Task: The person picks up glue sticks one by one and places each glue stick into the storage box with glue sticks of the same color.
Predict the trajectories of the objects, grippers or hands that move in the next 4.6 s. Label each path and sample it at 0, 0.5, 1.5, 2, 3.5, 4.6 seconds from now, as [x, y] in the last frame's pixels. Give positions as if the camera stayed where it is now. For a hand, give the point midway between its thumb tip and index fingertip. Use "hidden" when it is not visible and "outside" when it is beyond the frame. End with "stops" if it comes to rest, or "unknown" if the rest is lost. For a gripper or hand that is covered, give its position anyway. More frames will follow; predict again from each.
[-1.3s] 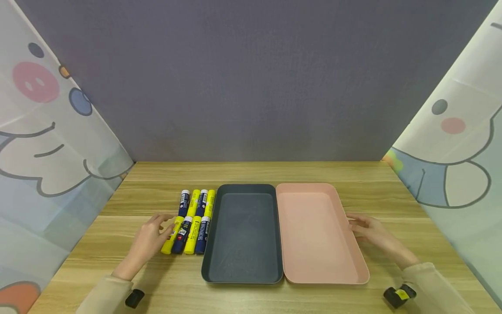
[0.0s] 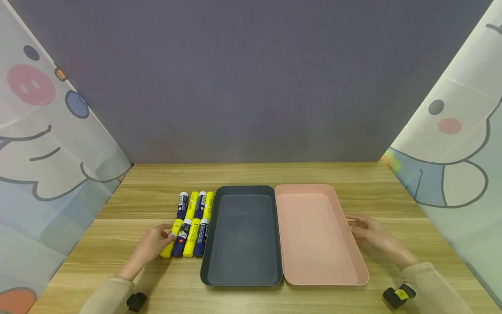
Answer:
yellow glue stick: [172, 238] [170, 239] [168, 237] [172, 234] [217, 210] [260, 200]
left hand: [167, 237] [166, 237] [164, 235] [169, 231] [216, 206] [262, 196]

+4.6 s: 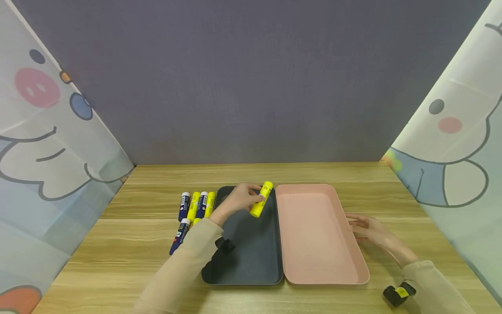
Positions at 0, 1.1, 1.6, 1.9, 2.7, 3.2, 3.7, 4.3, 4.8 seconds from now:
yellow glue stick: [261, 200] [287, 198] [295, 199] [298, 201] [297, 206] [299, 208] [300, 208] [284, 207] [284, 207]
left hand: [263, 196] [293, 193] [301, 193] [301, 195] [300, 200] [303, 204] [302, 203] [301, 191] [289, 192]

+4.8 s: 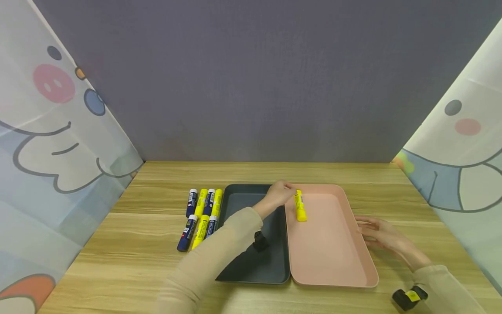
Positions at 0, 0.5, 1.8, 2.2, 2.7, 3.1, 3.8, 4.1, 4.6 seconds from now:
left hand: [297, 191] [276, 200] [213, 210] [201, 218] [190, 225] [185, 228] [183, 231] stops

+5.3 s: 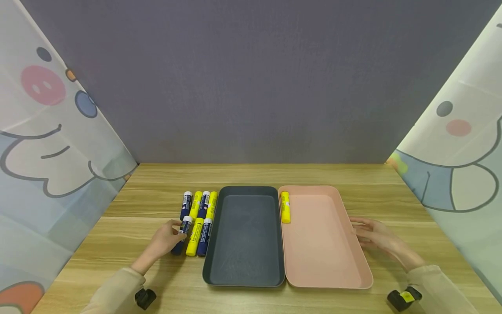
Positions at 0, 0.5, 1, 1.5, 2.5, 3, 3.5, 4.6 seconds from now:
navy blue glue stick with white end: [182, 235] [187, 229] [198, 222] [212, 214] [239, 203] [254, 202] [262, 203] [266, 208]
left hand: [177, 234] [181, 229] [194, 220] [210, 212] [239, 200] [254, 199] [262, 202] [267, 205]

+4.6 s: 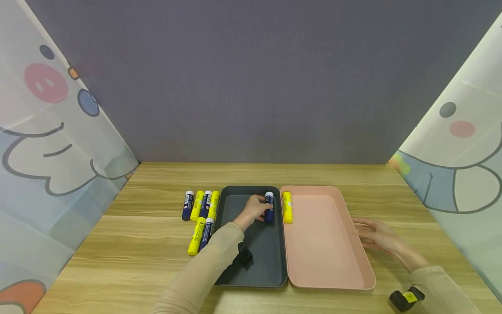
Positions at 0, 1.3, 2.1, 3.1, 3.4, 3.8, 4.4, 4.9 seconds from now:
left hand: [269, 205] [268, 207] [268, 208] [252, 208] [244, 206] [230, 204] [211, 205] [201, 213]

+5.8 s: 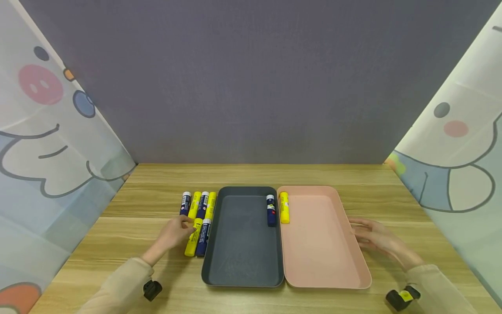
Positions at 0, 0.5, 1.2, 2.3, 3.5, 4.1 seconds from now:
yellow glue stick: [193, 237] [193, 237] [194, 236] [191, 236] [196, 224] [211, 216]
left hand: [188, 231] [188, 234] [189, 235] [186, 233] [191, 221] [207, 211]

